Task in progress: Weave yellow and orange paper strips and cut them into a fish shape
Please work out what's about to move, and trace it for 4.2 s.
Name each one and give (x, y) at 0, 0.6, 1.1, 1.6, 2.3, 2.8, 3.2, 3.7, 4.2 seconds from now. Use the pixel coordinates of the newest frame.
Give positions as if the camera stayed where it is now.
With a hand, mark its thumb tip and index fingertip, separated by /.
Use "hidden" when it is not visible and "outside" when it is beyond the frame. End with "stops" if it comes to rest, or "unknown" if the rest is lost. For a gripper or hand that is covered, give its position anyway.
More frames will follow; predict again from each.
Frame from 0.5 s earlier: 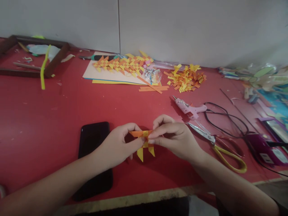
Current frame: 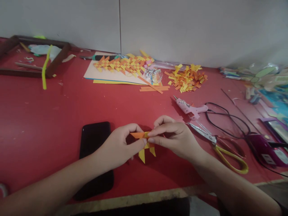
right hand: (150, 139)/(148, 136) (153, 139)/(151, 132) (152, 133)/(151, 134) (155, 136)/(150, 137) (153, 135)/(150, 129) (150, 141)/(152, 140) (152, 141)/(152, 140) stops

